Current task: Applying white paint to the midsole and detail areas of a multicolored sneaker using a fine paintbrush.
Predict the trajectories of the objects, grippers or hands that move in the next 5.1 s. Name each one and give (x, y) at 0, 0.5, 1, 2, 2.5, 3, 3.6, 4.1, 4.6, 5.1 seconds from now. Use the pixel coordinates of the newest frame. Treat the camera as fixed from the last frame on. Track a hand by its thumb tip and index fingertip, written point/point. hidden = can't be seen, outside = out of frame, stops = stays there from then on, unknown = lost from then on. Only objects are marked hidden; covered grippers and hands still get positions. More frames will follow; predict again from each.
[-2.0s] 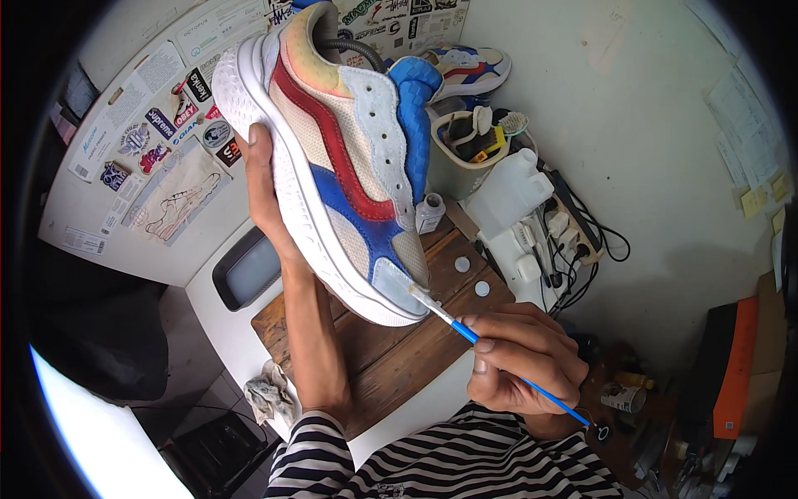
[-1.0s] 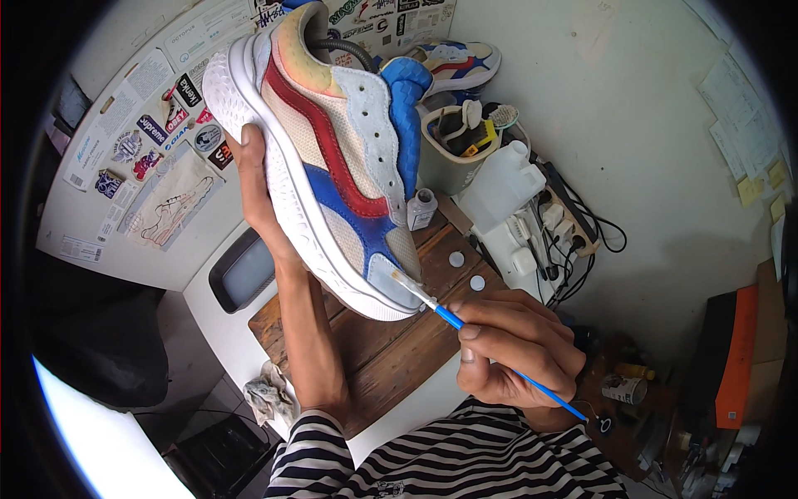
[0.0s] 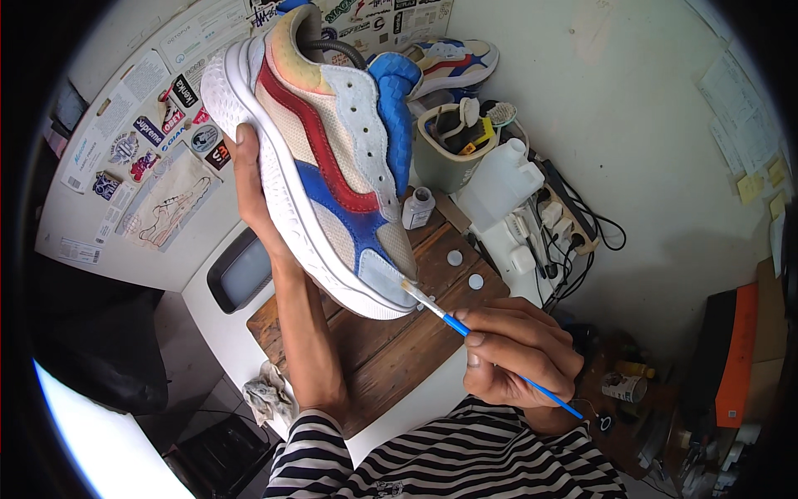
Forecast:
multicolored sneaker: (318, 166) (322, 168) (325, 168) (336, 165) (352, 166) (356, 167) (350, 164) (351, 163) (357, 165) (361, 167)
blue-handled paintbrush: (491, 349) (495, 346) (494, 343) (493, 351) (493, 355) (494, 359) (494, 364) (503, 367) (507, 354) (502, 345)
left hand: (234, 131)/(267, 103) (239, 133)/(275, 103) (241, 130)/(276, 103) (253, 128)/(281, 97) (265, 129)/(285, 106) (271, 127)/(284, 103) (269, 125)/(278, 97) (269, 123)/(285, 98) (276, 127)/(295, 102) (278, 126)/(307, 104)
right hand: (461, 343)/(467, 332) (472, 337)/(484, 322) (467, 335)/(478, 323) (465, 340)/(471, 331) (463, 343)/(470, 333) (466, 345)/(470, 337) (471, 347)/(471, 343) (477, 350)/(476, 344) (479, 340)/(484, 330) (473, 335)/(480, 322)

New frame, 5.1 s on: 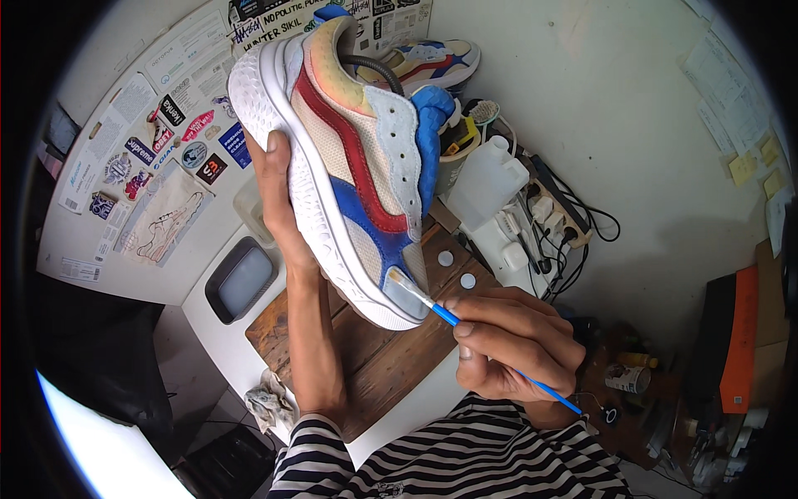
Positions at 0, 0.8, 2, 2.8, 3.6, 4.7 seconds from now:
multicolored sneaker: (343, 175) (334, 177) (332, 178) (346, 181) (219, 188) (231, 181)
blue-handled paintbrush: (486, 344) (497, 354) (507, 368) (500, 375) (420, 244) (407, 245)
left hand: (260, 140)/(288, 116) (252, 142)/(278, 114) (256, 137)/(295, 112) (267, 140)/(307, 107) (154, 208)/(165, 166) (164, 206)/(177, 164)
right hand: (458, 335)/(462, 322) (468, 341)/(475, 331) (472, 357)/(477, 350) (476, 366)/(479, 362) (403, 250)/(403, 238) (396, 254)/(397, 241)

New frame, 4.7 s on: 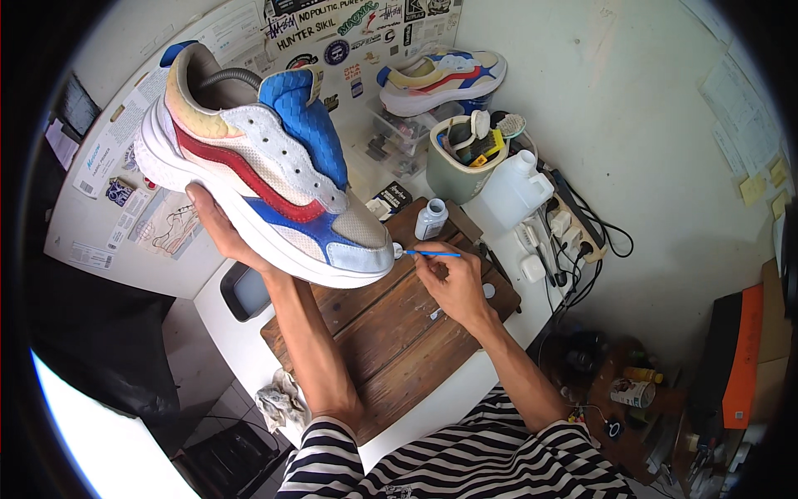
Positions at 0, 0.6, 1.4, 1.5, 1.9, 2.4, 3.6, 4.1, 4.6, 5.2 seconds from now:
multicolored sneaker: (259, 178) (311, 180) (336, 175) (337, 174) (339, 173) (334, 174) (339, 169) hidden hidden (342, 168)
blue-handled paintbrush: (430, 253) (533, 349) (499, 358) (502, 355) (494, 360) (514, 360) (499, 351) (497, 355) (505, 357) (504, 351)
left hand: (188, 198)/(203, 157) (224, 177)/(249, 137) (253, 163)/(286, 123) stops
right hand: (418, 261)/(420, 248) (521, 346)/(525, 328) (465, 346)/(468, 332) (469, 343)/(473, 330) (460, 348)/(460, 332) (483, 349)/(487, 333) (467, 336)/(468, 319) (463, 341)/(464, 325) (473, 345)/(472, 328) (476, 339)/(473, 326)

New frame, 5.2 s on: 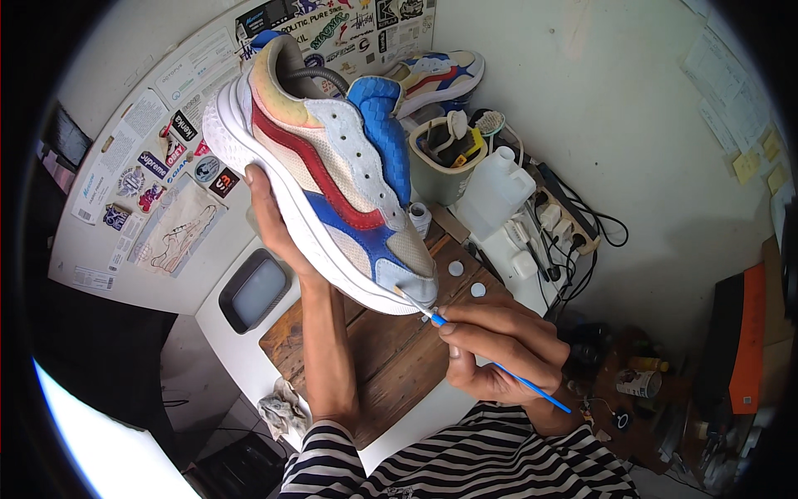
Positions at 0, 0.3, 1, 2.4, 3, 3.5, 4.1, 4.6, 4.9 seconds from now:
blue-handled paintbrush: (484, 351) (504, 352) (494, 359) (508, 335) (517, 318) (498, 324) (519, 328) (544, 324) (571, 318)
right hand: (455, 339)/(451, 327) (473, 339)/(469, 329) (457, 338)/(449, 332) (473, 327)/(472, 316) (485, 315)/(488, 305) (462, 321)/(464, 307) (492, 319)/(490, 314) (519, 320)/(520, 310) (563, 321)/(565, 313)

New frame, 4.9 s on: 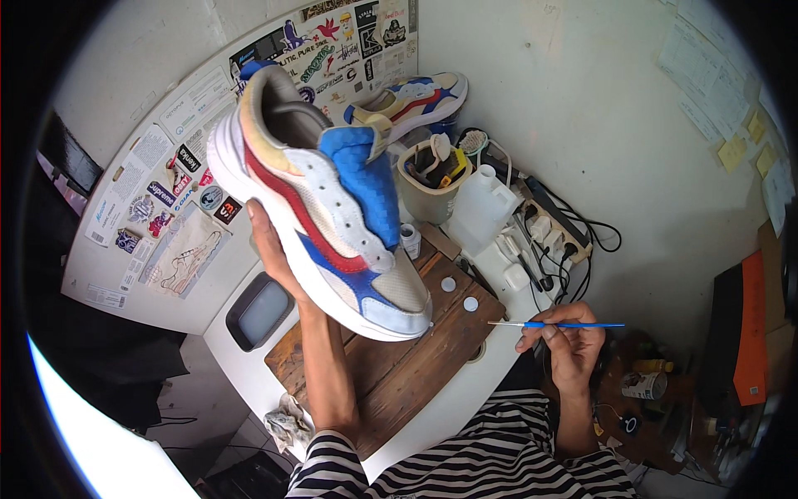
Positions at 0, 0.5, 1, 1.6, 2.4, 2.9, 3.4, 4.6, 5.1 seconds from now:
multicolored sneaker: (319, 212) (368, 265) (467, 344) (493, 371) (463, 381) (454, 396) (392, 391) (326, 329) (409, 394)
blue-handled paintbrush: (556, 324) (574, 329) (571, 310) (573, 295) (561, 286) (453, 274) (393, 254) (443, 250) (534, 288)
left hand: (245, 209)/(274, 174) (308, 303)/(307, 259) (436, 390)/(421, 351) (449, 433)/(419, 377) (407, 442)/(405, 365) (402, 439)/(414, 363) (332, 406)/(334, 338) (256, 334)/(266, 254) (372, 465)/(296, 396)
right hand: (548, 328)/(550, 320) (584, 326)/(559, 292) (596, 319)/(562, 291) (604, 302)/(569, 277) (583, 294)/(555, 272) (442, 282)/(434, 273) (390, 266)/(388, 256) (437, 252)/(427, 244) (546, 284)/(531, 276)

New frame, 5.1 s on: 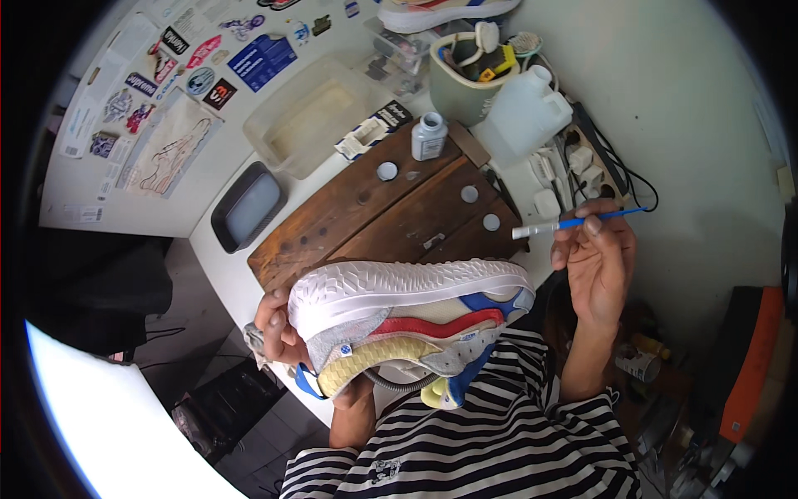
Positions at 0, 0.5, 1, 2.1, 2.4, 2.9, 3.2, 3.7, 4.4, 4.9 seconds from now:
multicolored sneaker: (405, 324) (457, 317) stops
blue-handled paintbrush: (577, 222) (566, 322) (544, 337) (536, 336) (534, 336) (536, 338) (542, 337) stops
left hand: (351, 410)/(269, 315) (420, 380)/(327, 308) (421, 363)/(352, 275) (431, 339)/(356, 280) (432, 347)/(356, 281) (429, 351)/(353, 283) (431, 355)/(355, 282) (430, 354)/(354, 282) (427, 341)/(353, 280) (429, 341)/(356, 281)
right hand: (592, 222)/(576, 207) (562, 325)/(559, 317) (528, 343)/(529, 333) (521, 344)/(521, 333) (519, 343)/(519, 334) (521, 344)/(521, 336) stops

